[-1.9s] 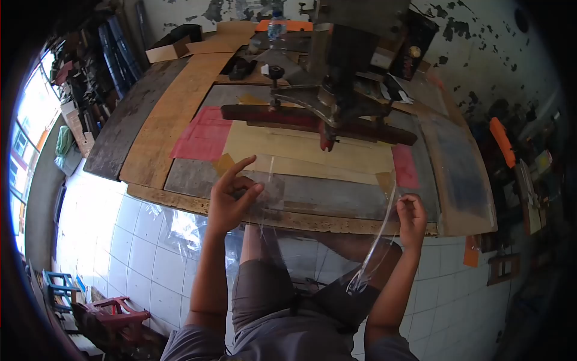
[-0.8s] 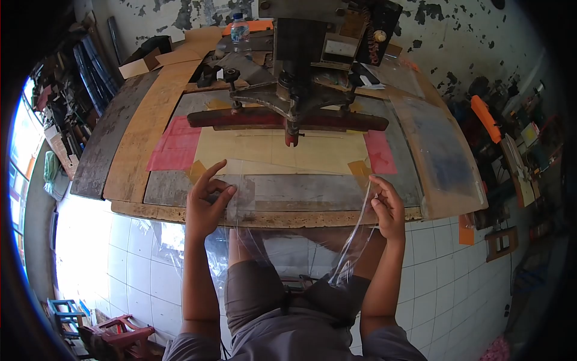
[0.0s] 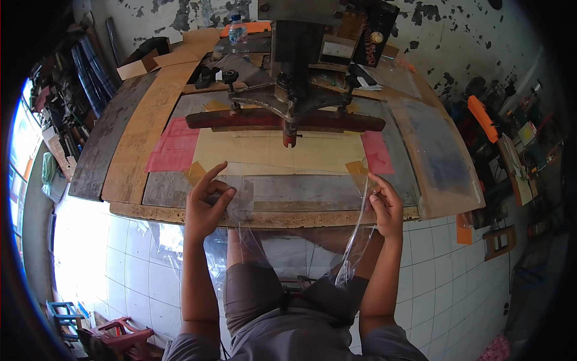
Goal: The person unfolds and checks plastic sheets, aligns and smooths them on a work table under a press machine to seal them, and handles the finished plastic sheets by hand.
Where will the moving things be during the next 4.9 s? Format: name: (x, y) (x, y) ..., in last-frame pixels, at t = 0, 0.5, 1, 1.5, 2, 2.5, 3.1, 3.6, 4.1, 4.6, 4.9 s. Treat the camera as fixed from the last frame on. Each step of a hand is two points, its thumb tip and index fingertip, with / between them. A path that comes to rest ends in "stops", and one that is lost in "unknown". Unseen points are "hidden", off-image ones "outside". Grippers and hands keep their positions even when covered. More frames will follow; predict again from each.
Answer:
clear plastic bag: (296, 226) (297, 224) (298, 226) (297, 225) (296, 232) (287, 282) (281, 292) (361, 179) (340, 277) (312, 277) (306, 292)
left hand: (232, 193)/(224, 165) (235, 197)/(225, 164) (236, 200)/(225, 164) (236, 200)/(226, 167) (234, 197)/(227, 174) (268, 241)/(263, 230) (248, 247)/(236, 233) (307, 291)/(294, 267) (282, 318)/(316, 312) (198, 323)/(229, 323) (209, 355)/(248, 348)
right hand: (372, 195)/(371, 174) (372, 191)/(370, 175) (372, 189)/(371, 174) (372, 188)/(371, 174) (374, 188)/(373, 173) (399, 256)/(400, 229) (420, 242)/(413, 216) (459, 240)/(460, 216) (434, 266)/(448, 227) (416, 246)/(431, 231) (389, 268)/(425, 245)

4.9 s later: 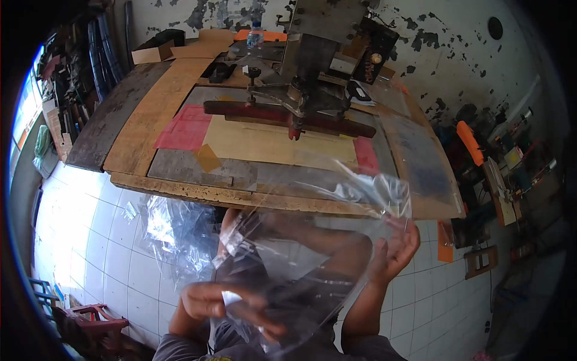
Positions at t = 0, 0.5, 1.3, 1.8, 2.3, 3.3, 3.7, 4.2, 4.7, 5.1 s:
clear plastic bag: (308, 248) (262, 269) (287, 270) (294, 262) (280, 257) (282, 257) (286, 258) (295, 266) (299, 268) (301, 268)
left hand: (208, 311)/(252, 301) (251, 340)/(276, 335) (270, 246)/(292, 248) (265, 262)/(280, 263) (266, 265)/(279, 267) (269, 245)/(274, 250) (270, 247)/(278, 257) (295, 265)/(298, 266) (297, 260)/(305, 257) (302, 260)/(307, 253)
right hand: (377, 242)/(408, 221) (317, 272)/(309, 268) (309, 274)/(316, 271) (308, 277)/(310, 275) (303, 280)/(302, 277) (298, 281)/(299, 278) (296, 290)/(302, 281) (296, 274)/(304, 252) (306, 261)/(308, 246) (311, 258)/(314, 246)

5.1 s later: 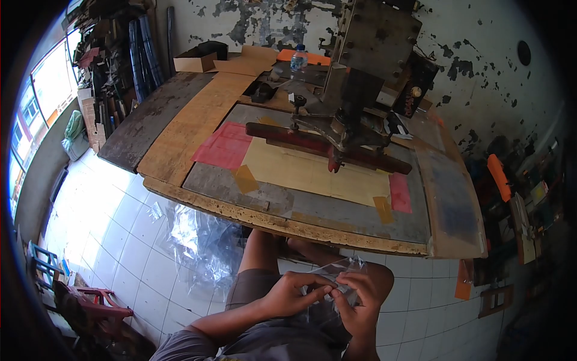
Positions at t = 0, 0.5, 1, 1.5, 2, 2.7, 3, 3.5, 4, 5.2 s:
clear plastic bag: (325, 298) (330, 290) (331, 290) (329, 288) (331, 288) (336, 288) (337, 288) (346, 284) (347, 285) (329, 246)
left hand: (327, 291)/(332, 285) (340, 272)/(348, 265) (342, 269)/(346, 261) (338, 267)/(341, 244) (335, 270)/(337, 257) (338, 276)/(341, 256) (338, 275)/(342, 254) (301, 259)/(298, 241) (293, 238)/(290, 236) (336, 207)/(335, 189)
right hand: (336, 290)/(340, 280) (350, 272)/(356, 258) (353, 269)/(355, 258) (359, 265)/(359, 260) (362, 263)/(363, 258) (365, 267)/(367, 263) (367, 267)/(368, 263) (417, 261)/(419, 258) (437, 242)/(434, 239) (356, 217)/(357, 206)

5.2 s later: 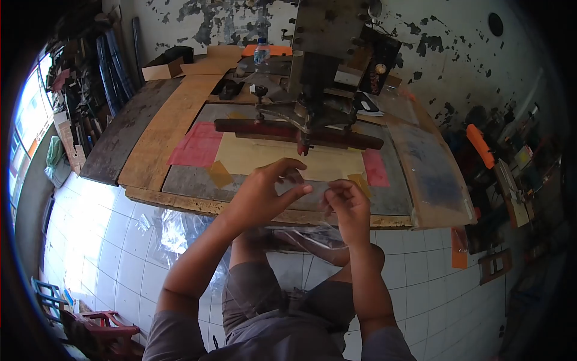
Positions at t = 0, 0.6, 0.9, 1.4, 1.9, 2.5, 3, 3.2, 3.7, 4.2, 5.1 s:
clear plastic bag: (305, 226) (303, 217) (321, 260) (307, 268) (278, 245) (294, 226) (291, 224) (294, 225) (294, 228) stops
left hand: (305, 186)/(302, 169) (301, 184)/(295, 172) (297, 293)/(295, 266) (279, 244)/(279, 232) (279, 240)/(279, 235) (291, 185)/(288, 171) (283, 182)/(287, 180) (282, 184)/(287, 182) (288, 192)/(284, 182) (294, 197)/(292, 193) (290, 194)/(290, 189)
right hand: (329, 194)/(328, 184) (334, 188)/(335, 188) (434, 260)/(436, 259) (338, 274)/(335, 267) (279, 220)/(279, 210) (314, 185)/(312, 183) (319, 185)/(316, 181) (320, 187)/(314, 185) (319, 190)/(313, 185) (307, 197)/(307, 188) (309, 193)/(306, 191)

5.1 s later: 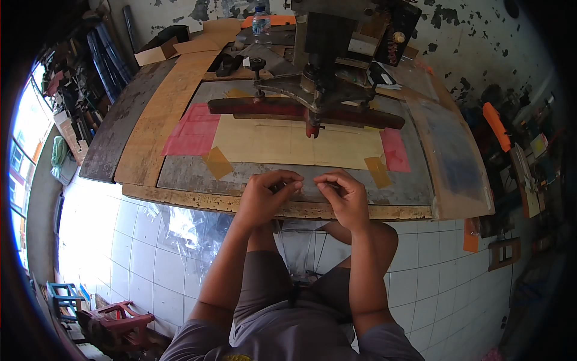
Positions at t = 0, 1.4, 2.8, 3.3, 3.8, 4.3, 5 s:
clear plastic bag: (303, 229) (303, 227) (303, 226) (301, 202) (304, 199) (302, 188) (304, 182)
left hand: (298, 186)/(298, 180) (295, 181)/(295, 173) (289, 175)/(286, 177) (294, 141)/(287, 142) (303, 168)/(306, 146) (298, 152)/(299, 133) (296, 163)/(298, 145)
right hand: (320, 184)/(316, 181) (331, 177)/(338, 167) (327, 178)/(325, 167) (324, 147)/(326, 144) (321, 140)/(324, 136) (319, 149)/(319, 141) (317, 150)/(318, 141)

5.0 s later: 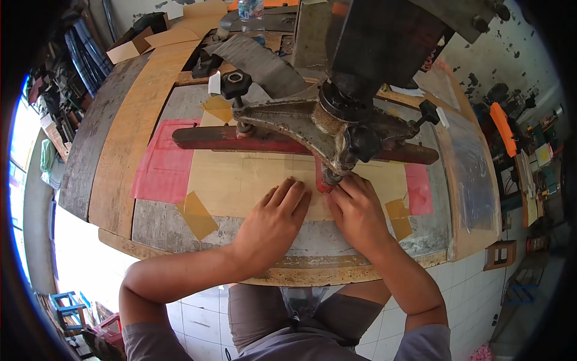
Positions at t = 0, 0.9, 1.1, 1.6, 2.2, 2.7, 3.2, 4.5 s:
left hand: (300, 220)/(302, 193) (305, 212)/(305, 181) (305, 209)/(307, 181) (306, 211)/(307, 183) (306, 209)/(307, 185) (305, 210)/(307, 180) (305, 211)/(307, 180) (303, 211)/(301, 174)
right hand: (328, 199)/(330, 186) (323, 201)/(330, 177) (323, 199)/(332, 176) (324, 199)/(332, 178) (326, 201)/(334, 180) (326, 201)/(335, 178) (327, 200)/(337, 177) (317, 199)/(332, 170)

